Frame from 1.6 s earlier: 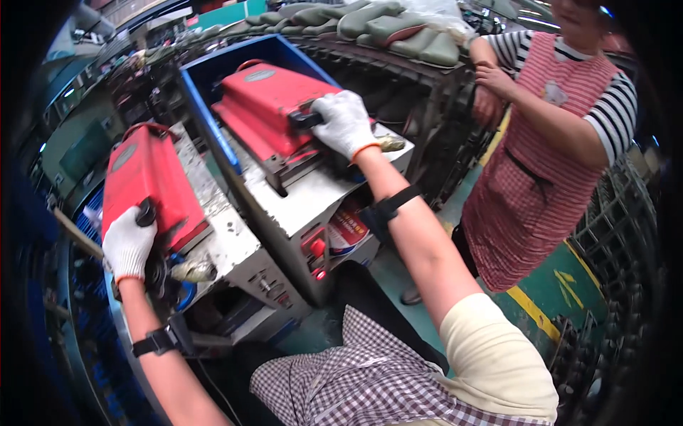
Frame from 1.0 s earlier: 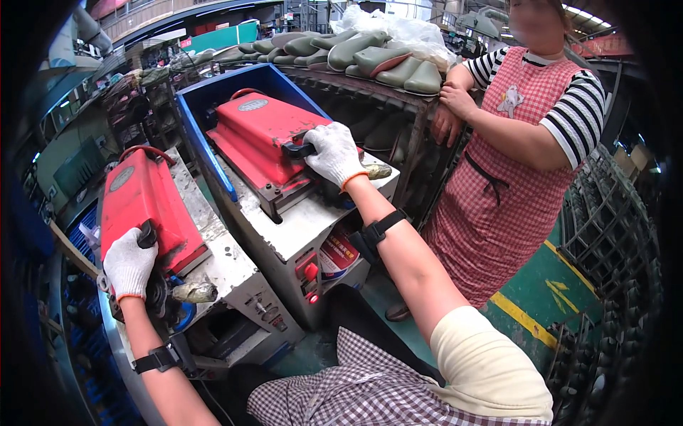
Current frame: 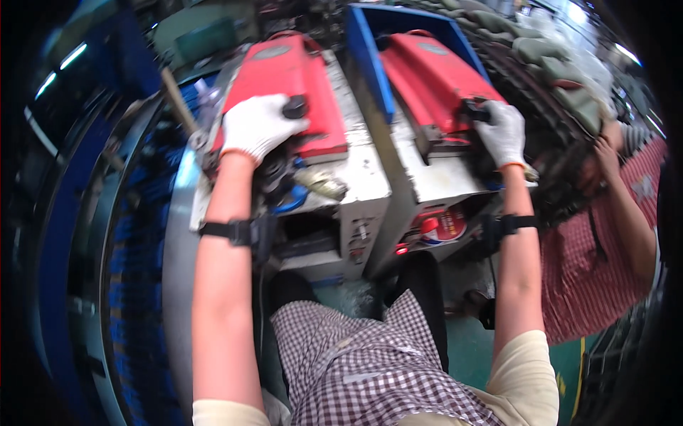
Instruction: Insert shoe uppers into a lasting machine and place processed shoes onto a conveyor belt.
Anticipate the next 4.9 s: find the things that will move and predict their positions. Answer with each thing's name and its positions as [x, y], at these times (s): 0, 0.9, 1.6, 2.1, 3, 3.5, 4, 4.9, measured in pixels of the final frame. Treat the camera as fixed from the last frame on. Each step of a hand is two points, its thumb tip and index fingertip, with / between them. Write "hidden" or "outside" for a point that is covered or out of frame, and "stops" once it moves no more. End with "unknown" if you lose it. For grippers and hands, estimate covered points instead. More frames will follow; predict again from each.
red machine lid with black handle: [283, 94] [279, 103] [280, 23] [256, 24] stops
cam lock lever with taped handle: [322, 184] [245, 221] stops
black shoe on green last: hidden hidden [274, 108] [282, 113] [145, 266] [136, 247] [130, 241] hidden
black shoe on green last: hidden hidden hidden hidden [120, 365] [120, 365] [124, 365] [142, 294]
left hand: [304, 123]/[282, 115] [293, 123]/[288, 113] [246, 15]/outside [193, 133]/[188, 112] [131, 258]/[133, 263] [136, 236]/[128, 257] [136, 352]/[121, 347] [137, 326]/[132, 293]
right hand: [482, 119]/[482, 107] [244, 230]/[240, 196] [260, 113]/[280, 83] [301, 79]/[286, 89] [341, 163]/[334, 139] [346, 171]/[331, 147] [353, 164]/[341, 143] [281, 188]/[263, 162]

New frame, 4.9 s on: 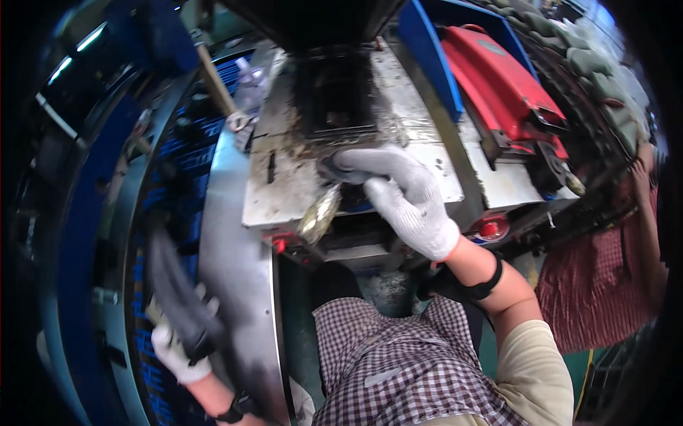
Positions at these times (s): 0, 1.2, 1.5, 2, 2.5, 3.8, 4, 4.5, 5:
red machine lid with black handle: [331, 19] outside [337, 15] [341, 80] [348, 83] [336, 74] stops
red machine lid with black handle: [499, 87] [499, 87] [499, 87] [499, 87] [499, 87] [559, 48] [555, 31] [482, 18] [482, 18]
cam lock lever with taped handle: [320, 213] [320, 213] [320, 213] [322, 214] [392, 176] stops
black shoe on green last: [179, 293] [334, 88] [337, 80] hidden hidden hidden hidden hidden hidden
black shoe on green last: hidden hidden hidden hidden hidden [518, 108] [500, 91] [556, 131] [395, 250]
left hand: [172, 327]/[165, 288] outside outside [370, 111]/[350, 109] [360, 113]/[364, 108] [551, 51]/[546, 30] [539, 3]/outside [559, 60]/[521, 11] [367, 257]/[371, 205]
right hand: [373, 186]/[352, 153] [317, 82]/[337, 71] [406, 134]/[382, 145] [343, 215]/[299, 212] [474, 178]/[444, 172] [520, 118]/[525, 95] [496, 119]/[505, 91] [574, 118]/[547, 111] [486, 255]/[423, 182]

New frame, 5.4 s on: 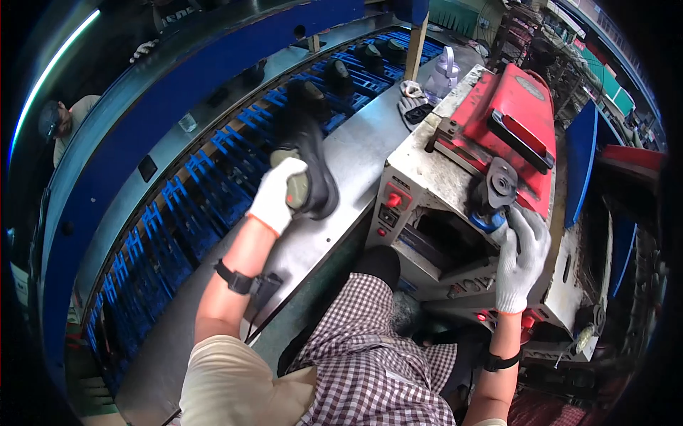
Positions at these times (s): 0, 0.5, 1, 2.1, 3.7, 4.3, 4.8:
black shoe on green last: [304, 168] [282, 118] [297, 109] stops
left hand: [300, 162]/[304, 160] [287, 109]/[271, 117] [335, 184]/[330, 161] [336, 199]/[336, 188] stops
right hand: [515, 234]/[521, 211] [521, 239]/[526, 219] [520, 230]/[527, 210] [508, 217]/[518, 199] stops

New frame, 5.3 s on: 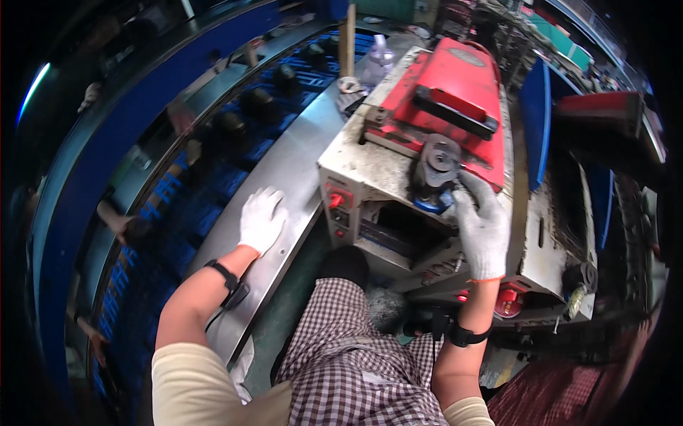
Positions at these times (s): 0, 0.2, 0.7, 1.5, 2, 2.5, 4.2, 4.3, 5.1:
red machine lid with black handle: [603, 128] [603, 128] [603, 128] [603, 128] [603, 128] [603, 128] [588, 185] [587, 185] [579, 185]
cam lock lever with taped handle: [575, 301] [575, 301] [575, 301] [575, 301] [575, 301] [575, 301] [593, 293] [591, 295] [595, 306]
black shoe on green last: hidden [145, 229] [145, 229] [170, 235] [404, 222] [598, 232] hidden hidden hidden
left hand: [283, 210]/[282, 198] [286, 208]/[285, 200] [203, 194]/[181, 190] [153, 233]/[163, 226] [274, 270]/[319, 197] [617, 206]/[620, 146] [583, 241]/[603, 235] [584, 241]/[601, 236] [472, 101]/[462, 93]
right hand: [458, 194]/[463, 176] [466, 192]/[468, 174] [472, 192]/[472, 177] [463, 194]/[467, 183] [417, 330]/[437, 228] [611, 236]/[596, 213] [592, 302]/[600, 291] [595, 298]/[604, 287] [604, 226]/[605, 222]

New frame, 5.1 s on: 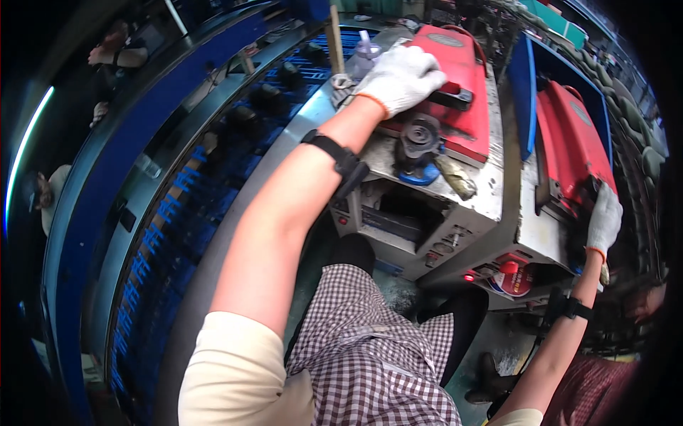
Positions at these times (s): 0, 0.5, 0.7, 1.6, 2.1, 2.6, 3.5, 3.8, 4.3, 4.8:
left hand: [442, 77]/[433, 72] [454, 114]/[444, 99] [450, 106]/[447, 98] [453, 105]/[445, 95] [446, 103]/[434, 96] stops

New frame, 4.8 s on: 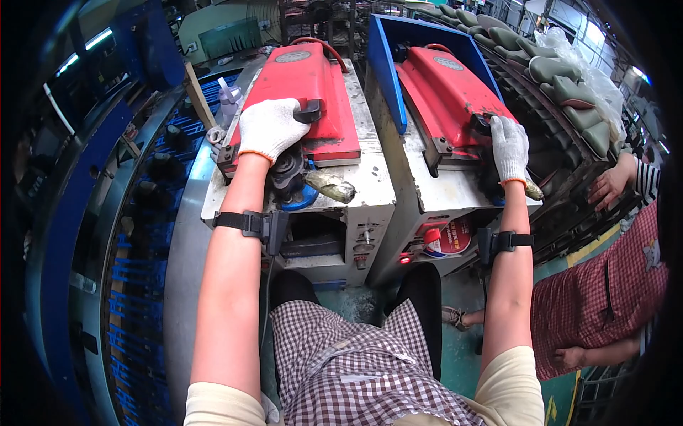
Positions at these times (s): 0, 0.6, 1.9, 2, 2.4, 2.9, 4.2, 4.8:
red machine lid with black handle: [297, 102] [297, 102] [297, 102] [297, 102] [287, 106] [291, 93] [253, 33] [253, 33]
cam lock lever with taped handle: [331, 187] [331, 187] [331, 187] [331, 187] [302, 213] [243, 211] stops
black shoe on green last: hidden hidden hidden hidden hidden hidden [267, 163] [162, 265]
left hand: [308, 119]/[293, 119] [306, 121]/[295, 118] [315, 119]/[299, 117] [314, 127]/[296, 121] [317, 124]/[302, 123] [299, 81]/[295, 70] [252, 221]/[242, 182] [146, 248]/[151, 249]
right hand: [492, 120]/[495, 121] [493, 121]/[495, 123] [501, 119]/[502, 120] [480, 120]/[482, 116] [297, 195]/[288, 180] [287, 206]/[272, 192] [362, 181]/[319, 154] [357, 176]/[354, 157]

